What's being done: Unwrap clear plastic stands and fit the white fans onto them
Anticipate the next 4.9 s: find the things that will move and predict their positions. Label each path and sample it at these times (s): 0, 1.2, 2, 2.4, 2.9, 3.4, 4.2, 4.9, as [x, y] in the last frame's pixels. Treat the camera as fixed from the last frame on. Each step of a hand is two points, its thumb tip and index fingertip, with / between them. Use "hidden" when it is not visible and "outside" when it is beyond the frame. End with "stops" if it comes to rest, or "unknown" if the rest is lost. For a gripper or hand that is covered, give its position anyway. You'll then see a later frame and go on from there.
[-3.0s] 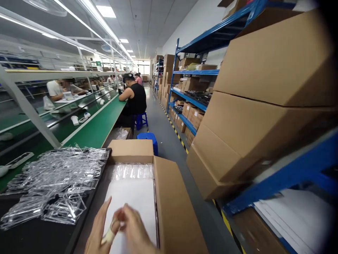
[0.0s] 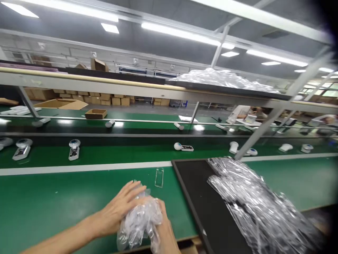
bundle of clear plastic wrappers with stands: [139, 222] [105, 197] [103, 192] [104, 181] [98, 178] [93, 171] [93, 174] [99, 194]
left hand: [135, 216]/[148, 200] [103, 179]/[104, 178] [91, 180]/[95, 183] [74, 170]/[79, 172] [71, 173]/[73, 174] [70, 167]/[64, 171] [57, 169]/[49, 175] [85, 192]/[78, 198]
right hand: [148, 220]/[144, 203] [119, 179]/[115, 181] [112, 175]/[111, 176] [111, 167]/[108, 170] [104, 160]/[100, 163] [103, 158]/[100, 161] [106, 161]/[102, 163] [104, 179]/[100, 181]

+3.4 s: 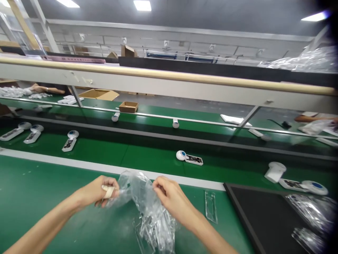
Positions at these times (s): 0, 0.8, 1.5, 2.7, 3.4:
bundle of clear plastic wrappers with stands: [148, 210] [149, 215] [153, 237] [133, 211] [162, 238]
left hand: [121, 196]/[114, 197] [108, 194]/[99, 200] [137, 233]/[129, 235] [127, 188]/[123, 190] [170, 210]/[173, 205]
right hand: [159, 192]/[156, 198] [163, 197]/[160, 201] [155, 212]/[150, 213] [225, 205]/[224, 209] [183, 239]/[177, 238]

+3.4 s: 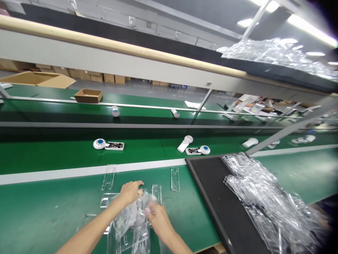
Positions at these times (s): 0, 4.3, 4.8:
white handheld fan: [108, 145] [108, 145] outside
clear plastic stand: [109, 177] [7, 216] outside
left hand: [139, 191]/[143, 186] outside outside
right hand: [150, 211]/[146, 212] [25, 218]/[35, 203] unknown

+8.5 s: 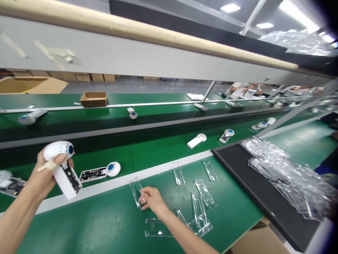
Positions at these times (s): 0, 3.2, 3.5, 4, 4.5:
white handheld fan: [62, 167] [112, 162] stops
white handheld fan: [101, 172] [53, 186] [93, 198] [119, 206] [123, 209]
clear plastic stand: [158, 227] [152, 229] [149, 214] [126, 212] [136, 214]
left hand: [70, 154]/[68, 148] [59, 193]/[55, 179] [92, 181]/[92, 174] [119, 192]/[116, 183] [133, 199]/[135, 192]
right hand: [146, 192]/[140, 193] [155, 234]/[149, 220] [154, 203]/[148, 202] [130, 220]/[130, 197] [141, 217]/[137, 194]

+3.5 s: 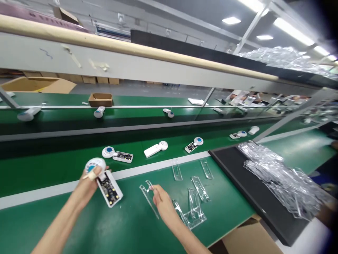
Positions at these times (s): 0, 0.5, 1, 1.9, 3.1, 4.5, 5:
white handheld fan: [103, 181] [126, 186] [128, 187] [103, 145] [85, 149] hidden hidden
white handheld fan: [156, 149] [156, 149] [156, 149] [156, 149] [145, 172] [114, 158] [97, 150]
white handheld fan: [194, 145] [194, 145] [194, 145] [194, 145] [194, 145] [194, 145] [175, 152]
clear plastic stand: [150, 198] [131, 193] [140, 194] [104, 153] [83, 154] hidden hidden
clear plastic stand: [177, 171] [177, 171] [177, 171] [176, 166] [145, 183] [125, 166] [107, 153]
clear plastic stand: [180, 214] [180, 214] [180, 214] [180, 214] [180, 214] [180, 221] [162, 197]
left hand: [102, 166]/[101, 163] [126, 174]/[122, 171] [137, 181]/[138, 179] [110, 139]/[104, 141] [135, 159]/[132, 149] [118, 155]/[112, 158] unknown
right hand: [155, 190]/[149, 190] [133, 202]/[134, 183] [143, 199]/[140, 179] [178, 171]/[179, 170] [142, 187]/[147, 167] [180, 200]/[178, 205] [168, 203]/[168, 186]

